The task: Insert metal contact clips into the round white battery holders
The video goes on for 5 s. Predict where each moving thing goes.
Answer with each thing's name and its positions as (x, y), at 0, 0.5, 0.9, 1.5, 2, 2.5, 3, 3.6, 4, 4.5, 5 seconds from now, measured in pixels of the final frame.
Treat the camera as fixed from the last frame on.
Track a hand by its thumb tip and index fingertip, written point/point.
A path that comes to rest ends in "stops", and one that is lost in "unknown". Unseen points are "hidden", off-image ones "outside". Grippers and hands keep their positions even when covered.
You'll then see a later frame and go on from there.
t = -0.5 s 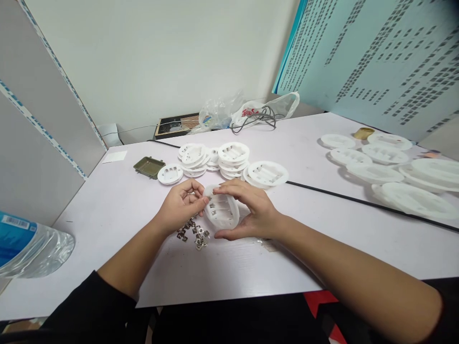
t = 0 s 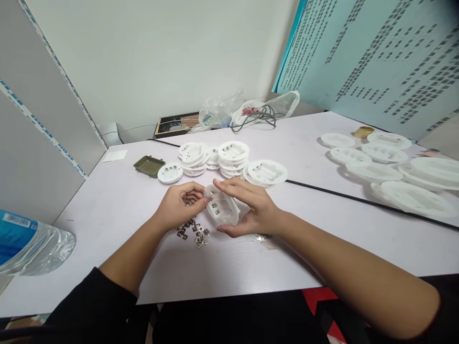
round white battery holder: (221, 206) (223, 220) (221, 221) (221, 221) (222, 216) (223, 208) (219, 215) stops
left hand: (211, 203)/(208, 197) (208, 218)/(203, 215) (208, 220)/(200, 215) (207, 217)/(199, 217) (215, 212)/(209, 210) (190, 185)/(197, 185) (171, 187)/(175, 190) (181, 191)/(187, 192) (186, 194)/(190, 199) (187, 193)/(198, 196) (185, 191)/(192, 187)
right hand: (217, 231)/(215, 181) (223, 239)/(205, 205) (223, 238)/(205, 204) (221, 235)/(205, 204) (220, 236)/(207, 194) (219, 227)/(211, 182) (215, 230)/(203, 199) (216, 223)/(203, 197) stops

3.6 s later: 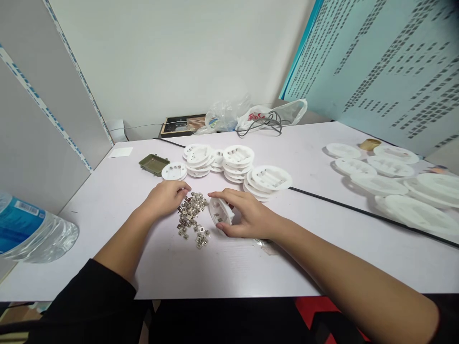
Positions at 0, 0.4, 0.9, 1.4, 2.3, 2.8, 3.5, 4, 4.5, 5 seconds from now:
small metal contact clip: hidden hidden hidden hidden hidden hidden (200, 196) (191, 193) (212, 211) hidden
left hand: (185, 191)/(190, 192) (189, 194)/(193, 199) (190, 194)/(201, 196) (188, 191)/(196, 188) (194, 203)/(192, 195) (198, 198)/(198, 194) (199, 196)/(198, 198) (197, 179)/(194, 184) (204, 202)/(209, 209) (209, 203)/(210, 211)
right hand: (218, 225)/(207, 198) (218, 225)/(205, 198) (218, 226)/(205, 199) (218, 226)/(205, 198) (217, 226)/(205, 199) (217, 226)/(203, 199) (218, 226)/(204, 199) (216, 236)/(204, 199) (220, 240)/(208, 199) (219, 235)/(209, 195)

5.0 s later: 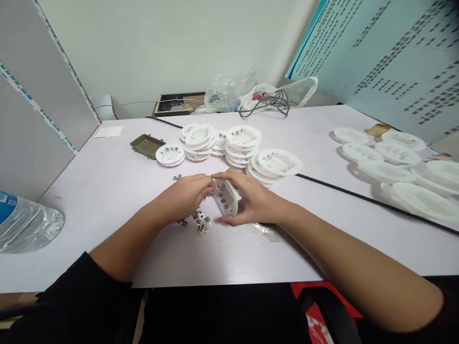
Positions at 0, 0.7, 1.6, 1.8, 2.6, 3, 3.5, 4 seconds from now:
round white battery holder: (225, 198) (225, 198) (225, 198) (226, 201) (227, 199) (239, 177) (227, 175) (223, 178)
left hand: (209, 188)/(209, 197) (208, 189)/(211, 195) (203, 200)/(213, 205) (207, 200)/(217, 204) (211, 196)/(217, 201) (218, 187)/(197, 189) (219, 186)/(186, 181) (222, 200)/(189, 180)
right hand: (219, 221)/(209, 179) (220, 216)/(210, 180) (222, 211)/(214, 188) (222, 212)/(218, 191) (221, 211)/(221, 192) (234, 198)/(243, 167) (234, 184)/(226, 174) (223, 185)/(231, 182)

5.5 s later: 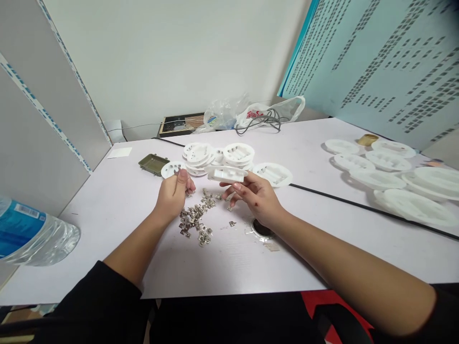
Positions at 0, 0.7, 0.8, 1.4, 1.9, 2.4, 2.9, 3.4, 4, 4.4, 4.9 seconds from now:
round white battery holder: (228, 174) (213, 192) (214, 191) (214, 190) (231, 191) (234, 185) (229, 189) stops
slim silver metal tool: (176, 179) (186, 190) (187, 189) (188, 187) (196, 193) (195, 188) hidden hidden hidden hidden hidden
left hand: (188, 168)/(190, 190) (188, 194)/(188, 196) (187, 194)/(187, 197) (189, 188)/(191, 190) (196, 195)/(201, 189) (192, 193)/(196, 187) (192, 202)/(197, 206) (194, 205)/(199, 209) (190, 193)/(192, 197) (195, 185)/(201, 185) (196, 193)/(201, 196)
right hand: (231, 185)/(226, 181) (221, 196)/(219, 179) (221, 196)/(218, 183) (225, 189)/(220, 187) (228, 190)/(224, 177) (233, 181)/(238, 177) (225, 188)/(230, 174) (223, 191)/(224, 179) (225, 189)/(223, 178) stops

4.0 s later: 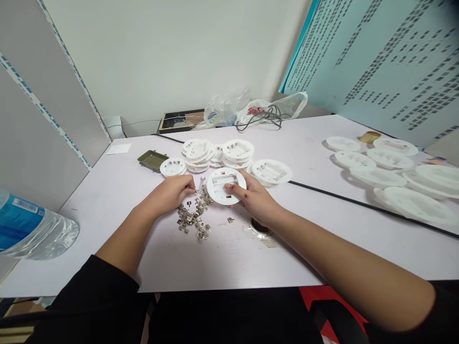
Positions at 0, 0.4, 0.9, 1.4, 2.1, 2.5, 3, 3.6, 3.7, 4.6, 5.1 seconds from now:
left hand: (188, 189)/(190, 193) (193, 181)/(199, 181) (194, 189)/(200, 193) (199, 200)/(202, 204) (198, 188)/(197, 192) (202, 184)/(203, 179) (197, 185)/(198, 182) (201, 205)/(202, 205) (201, 207)/(202, 207) (201, 202)/(201, 199) (204, 204)/(204, 207)
right hand: (223, 185)/(222, 175) (223, 183)/(223, 172) (225, 184)/(224, 172) (225, 183)/(224, 174) (224, 184)/(223, 175) (225, 182)/(224, 174) (231, 177)/(227, 174) stops

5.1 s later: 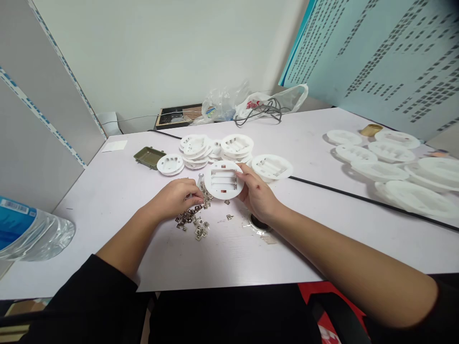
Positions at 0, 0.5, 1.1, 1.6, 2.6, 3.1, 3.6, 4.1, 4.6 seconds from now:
round white battery holder: (224, 180) (224, 180) (224, 180) (224, 180) (218, 183) (216, 187) (218, 186) (217, 189) (223, 189)
left hand: (202, 201)/(203, 204) (205, 204)/(205, 206) (198, 193)/(201, 200) (201, 192)/(204, 190) (205, 183)/(200, 184) (207, 187)/(201, 188) (210, 190)/(199, 179) (211, 196)/(202, 176) (212, 194)/(208, 176)
right hand: (232, 172)/(227, 169) (232, 172)/(228, 170) (233, 172)/(227, 170) (233, 171)/(229, 171) (225, 178)/(221, 174) (218, 188)/(219, 181) (226, 182)/(223, 180) (226, 188)/(219, 183) (215, 214)/(220, 173)

